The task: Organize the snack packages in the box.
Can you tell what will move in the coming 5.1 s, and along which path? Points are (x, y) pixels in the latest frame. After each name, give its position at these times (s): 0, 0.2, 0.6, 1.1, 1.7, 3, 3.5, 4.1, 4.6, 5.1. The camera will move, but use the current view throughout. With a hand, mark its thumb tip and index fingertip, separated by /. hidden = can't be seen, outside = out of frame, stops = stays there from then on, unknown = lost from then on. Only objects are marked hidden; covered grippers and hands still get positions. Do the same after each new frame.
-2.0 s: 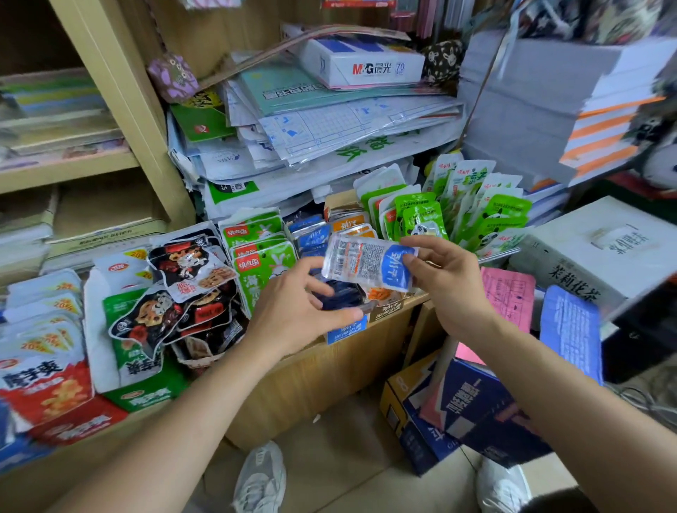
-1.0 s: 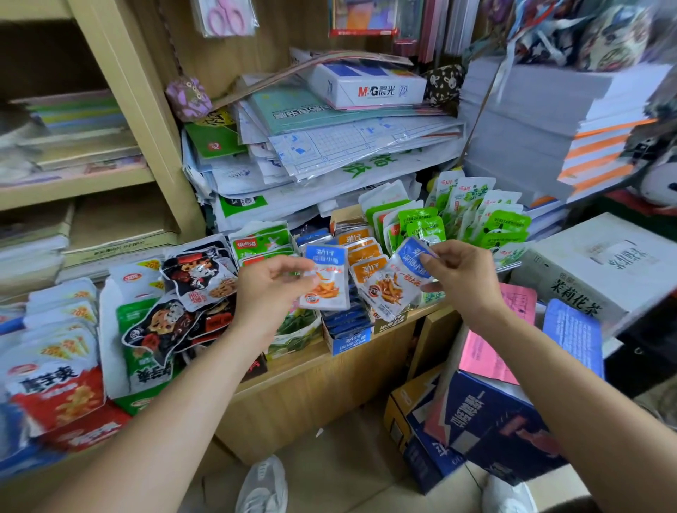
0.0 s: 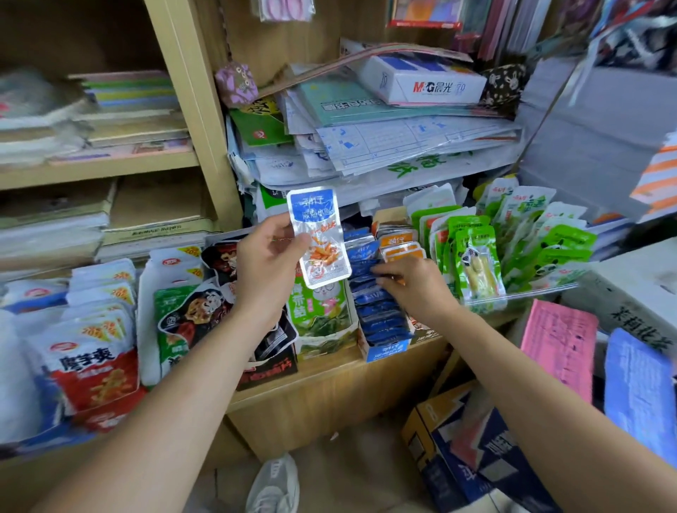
blue and white snack packet: (318, 236) (347, 237) (396, 233) (365, 257) hidden hidden hidden hidden hidden hidden
green rabbit snack packet: (317, 301) (317, 301) (317, 301) (317, 301) hidden (296, 311) (289, 307) (316, 338) (325, 329) (329, 328)
left hand: (308, 237)/(306, 216) (334, 239)/(330, 225) (369, 262)/(369, 237) (365, 306)/(371, 270) (347, 282)/(357, 243) (308, 284)/(304, 266) (295, 272)/(300, 265) (302, 266)/(298, 262) (311, 269)/(309, 262) (311, 266)/(309, 247)
right hand: (380, 280)/(372, 267) (394, 257)/(393, 235) (420, 225)/(420, 219) (383, 259)/(377, 254) (382, 301)/(378, 267) (353, 324)/(356, 303) (330, 289)/(331, 275) (352, 328)/(346, 320) (348, 324)/(344, 308) (348, 325)/(344, 311)

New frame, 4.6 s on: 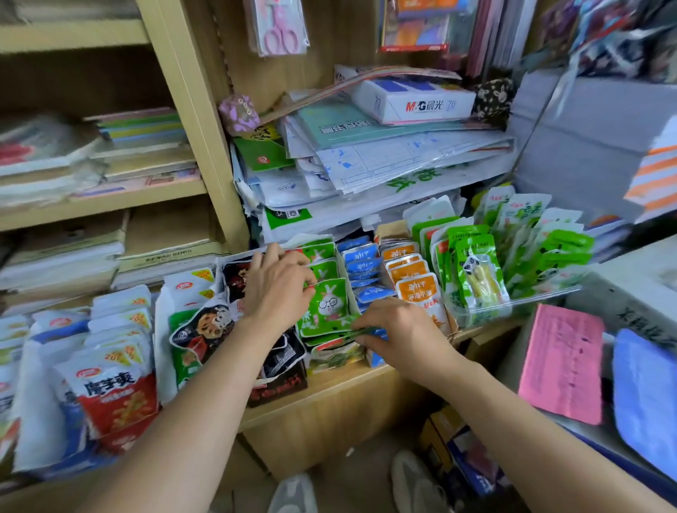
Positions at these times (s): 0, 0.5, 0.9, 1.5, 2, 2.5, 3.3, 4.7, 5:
green rabbit snack packet: (333, 344) (337, 343) (336, 339) (328, 310) (316, 305) (319, 306) (303, 301) stops
black lotus root snack packet: (206, 328) (206, 328) (206, 328) (206, 328) (206, 328) (206, 328) (206, 328) (216, 325) (172, 298)
black lotus root snack packet: hidden hidden hidden hidden hidden hidden hidden (253, 283) (269, 278)
left hand: (318, 286)/(315, 279) (318, 283)/(315, 264) (319, 276)/(317, 270) (303, 262)/(308, 255) (302, 250)/(305, 242) (299, 265)/(303, 248) (302, 272)/(305, 239) (219, 333)/(191, 302) (164, 309)/(155, 323)
right hand: (355, 338)/(351, 322) (355, 338)/(351, 324) (357, 335)/(350, 314) (345, 284)/(344, 279) (329, 281)/(336, 251) (337, 283)/(331, 240) (328, 340)/(322, 292) (254, 324)/(259, 303) (273, 285)/(289, 305)

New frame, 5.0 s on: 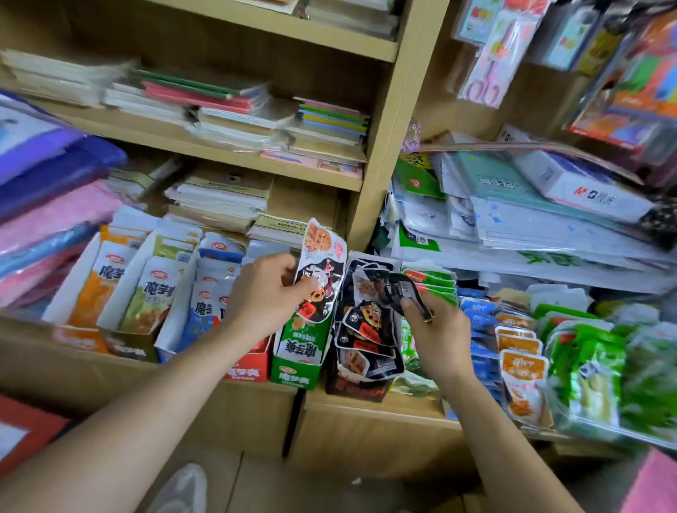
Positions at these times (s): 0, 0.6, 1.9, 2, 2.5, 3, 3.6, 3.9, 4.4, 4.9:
black lotus root snack packet: (318, 270) (323, 274) (335, 270) (332, 266) (287, 251) (284, 239) (306, 258) (313, 265) (288, 242) (288, 255)
black lotus root snack packet: (394, 290) (383, 300) (372, 295) (372, 294) (327, 283) (321, 283) (324, 293) (328, 279) hidden hidden
black lotus root snack packet: hidden hidden hidden hidden (371, 291) (361, 313) (351, 314) (347, 320) (309, 312) (308, 318)
left hand: (319, 277)/(306, 285) (316, 272)/(318, 264) (354, 310)/(344, 289) (346, 308)/(344, 288) (305, 288)/(301, 266) (301, 278)/(290, 253) (312, 294)/(309, 270) (334, 295)/(327, 283) (305, 289)/(297, 257) (307, 294)/(296, 271)
right hand: (406, 299)/(416, 324) (390, 320)/(396, 321) (395, 320)/(390, 307) (401, 309)/(407, 300) (348, 315)/(367, 283) (337, 337)/(348, 306) (337, 324)/(353, 293) (331, 324)/(346, 298) (347, 323)/(362, 293) (388, 290)/(375, 303)

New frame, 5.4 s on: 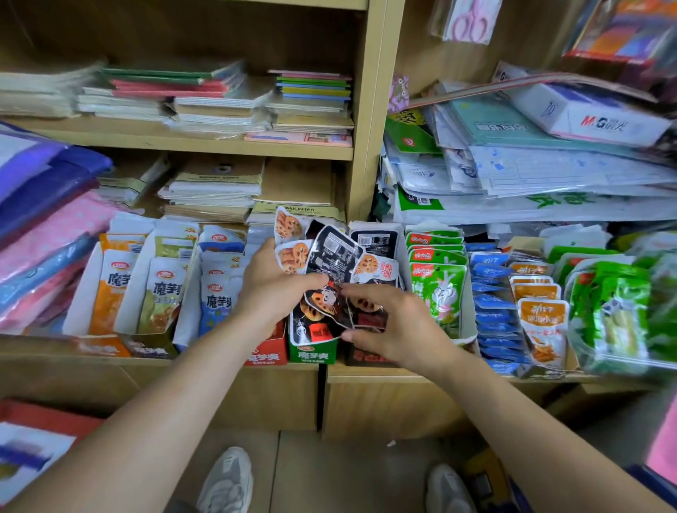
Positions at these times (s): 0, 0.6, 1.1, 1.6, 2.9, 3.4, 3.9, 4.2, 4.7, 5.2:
black lotus root snack packet: (292, 227) (270, 213) (261, 211) (262, 209) (270, 209) (268, 209) (270, 210) (271, 210) (286, 212) (294, 212)
black lotus root snack packet: (307, 307) (299, 295) (293, 291) (293, 295) (300, 299) (297, 300) (297, 301) (295, 302) (303, 307) (309, 308)
black lotus root snack packet: (332, 270) (316, 254) (309, 248) (310, 250) (317, 255) (316, 255) (317, 258) (316, 257) (326, 265) (332, 267)
black lotus root snack packet: (372, 288) (414, 248) (362, 255) (366, 258) (393, 264) (368, 257) (365, 253) (370, 253) (370, 253) hidden
black lotus root snack packet: hidden (366, 311) (366, 311) (366, 311) (366, 311) (366, 311) (366, 311) (366, 311) (405, 292) (386, 263)
left hand: (327, 277)/(306, 248) (312, 258)/(285, 234) (305, 256)/(278, 232) (303, 257)/(278, 228) (310, 261)/(284, 235) (310, 261)/(284, 232) (309, 262)/(284, 232) (310, 264)/(283, 232) (324, 272)/(299, 235) (327, 274)/(306, 239)
right hand: (343, 337)/(342, 285) (434, 245)/(434, 257) (395, 287)/(369, 261) (360, 273)/(359, 222) (409, 262)/(415, 253) (367, 252)/(378, 259) (383, 240)/(386, 252) (404, 273)/(412, 259) (426, 293)/(434, 274) (433, 254)/(425, 249)

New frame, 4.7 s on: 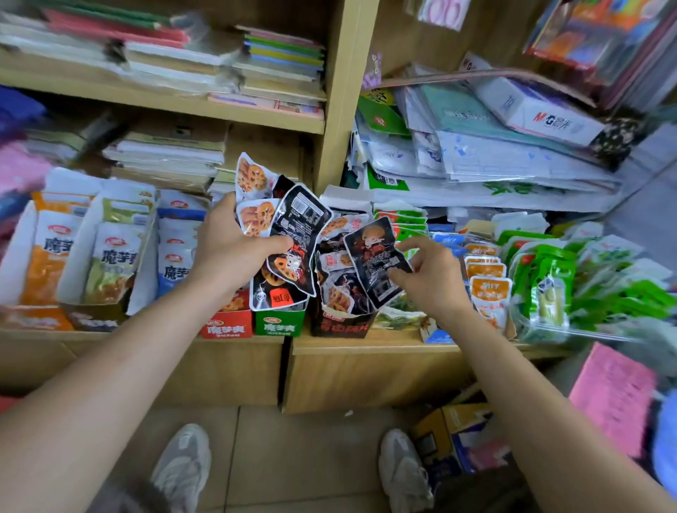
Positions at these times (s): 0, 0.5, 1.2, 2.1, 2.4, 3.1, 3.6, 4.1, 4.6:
black lotus root snack packet: (257, 179) (265, 180) (249, 175) (244, 177) (248, 176) (250, 176) (243, 173) stops
black lotus root snack packet: (377, 261) (360, 232) (355, 212) (339, 225) (344, 222) (344, 222) (336, 219) (344, 224) (344, 224)
left hand: (295, 243)/(269, 205) (298, 245)/(276, 209) (287, 238)/(264, 207) (284, 240)/(261, 210) (286, 239)/(262, 209) (288, 239)/(260, 205) (286, 233)/(257, 203) (285, 235)/(258, 204) (281, 239)/(253, 205)
right hand: (391, 268)/(399, 250) (400, 230)/(392, 225) (378, 216)/(377, 209) (347, 223)/(359, 240) (364, 249)/(376, 246) (373, 242)/(374, 243) (350, 226)/(352, 216) (328, 292)/(361, 287) (333, 283)/(360, 254)

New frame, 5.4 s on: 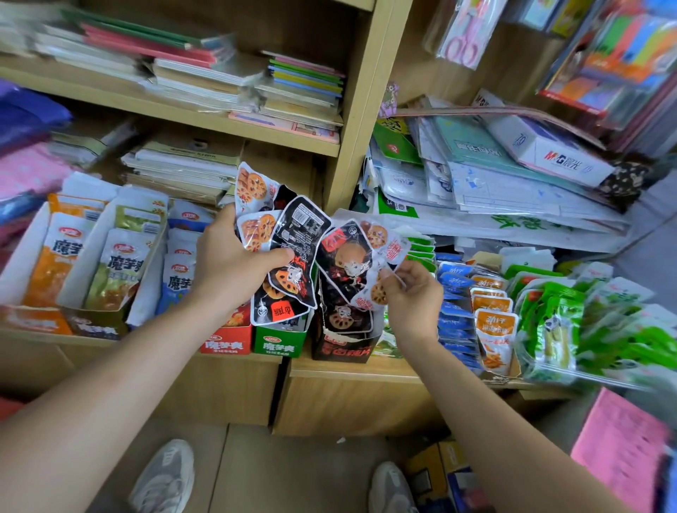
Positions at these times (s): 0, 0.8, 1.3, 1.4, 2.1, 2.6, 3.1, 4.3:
black lotus root snack packet: (256, 189) (263, 194) (264, 194) (264, 195) (270, 162) (337, 203) (345, 230) (346, 236)
black lotus root snack packet: (273, 292) (276, 293) (275, 294) (275, 294) (284, 239) (328, 253) hidden hidden
black lotus root snack packet: (297, 248) (301, 251) (301, 253) (301, 253) (321, 223) (369, 252) (363, 266) (375, 290)
black lotus root snack packet: (357, 265) (345, 278) (346, 297) (347, 302) (351, 321) stops
left hand: (293, 254)/(266, 217) (296, 255)/(271, 222) (295, 259)/(274, 225) (296, 259)/(273, 224) (311, 231)/(279, 186) (356, 265)/(343, 226) (347, 287)/(349, 247) (361, 295)/(359, 255)
right hand: (385, 269)/(389, 274) (340, 276)/(364, 225) (346, 293)/(358, 254) (351, 294)/(359, 269) (342, 328)/(336, 289) (367, 300)/(387, 301) (372, 279)/(393, 255) (418, 313)/(402, 298)

